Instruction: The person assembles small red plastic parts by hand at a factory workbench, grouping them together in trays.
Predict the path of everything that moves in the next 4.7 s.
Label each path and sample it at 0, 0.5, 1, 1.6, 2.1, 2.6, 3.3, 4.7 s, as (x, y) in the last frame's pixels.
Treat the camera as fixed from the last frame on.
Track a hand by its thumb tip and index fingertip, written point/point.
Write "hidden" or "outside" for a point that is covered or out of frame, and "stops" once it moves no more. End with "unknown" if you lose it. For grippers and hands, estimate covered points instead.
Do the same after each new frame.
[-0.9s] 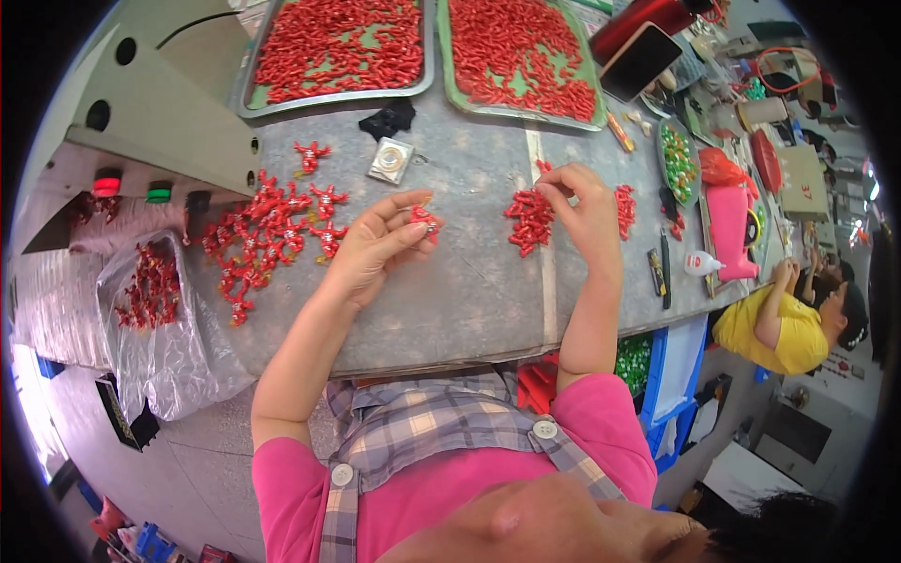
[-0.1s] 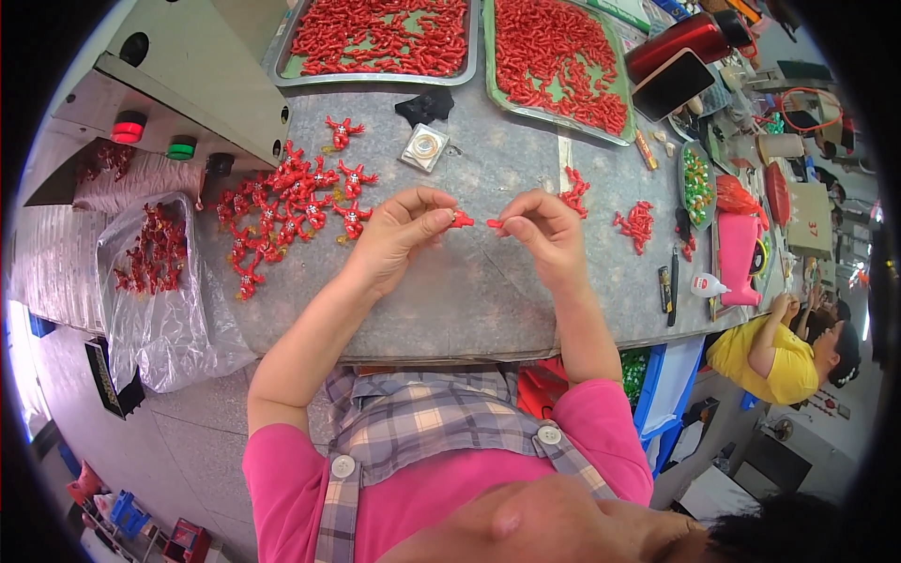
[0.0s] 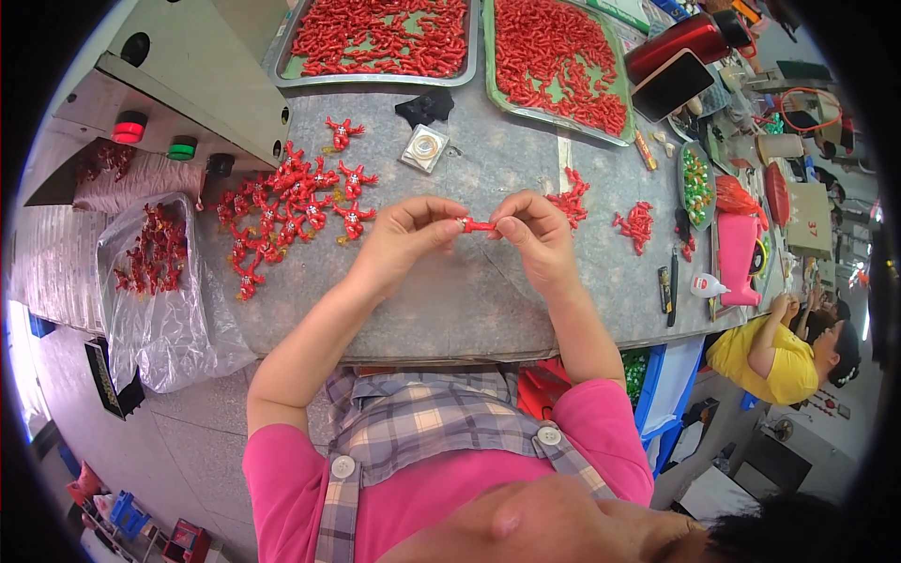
red plastic toy figure body: (462, 224) (467, 230) (459, 221) (469, 226) (422, 191) (352, 153) (370, 153) (451, 218)
small red plastic toy limb: (486, 227) (479, 227) (489, 221) (494, 222) (485, 180) (466, 169) (441, 154) (467, 224)
left hand: (456, 222)/(462, 212) (461, 239)/(465, 224) (459, 235)/(462, 210) (461, 242)/(468, 217) (419, 182)/(437, 170) (346, 147)/(359, 124) (359, 151)/(372, 137) (447, 230)/(453, 211)
right hand: (503, 221)/(500, 218) (481, 233)/(476, 219) (496, 227)/(493, 216) (509, 223)/(497, 218) (491, 181)/(489, 172) (444, 142)/(442, 137) (449, 156)/(450, 150) (493, 233)/(482, 221)

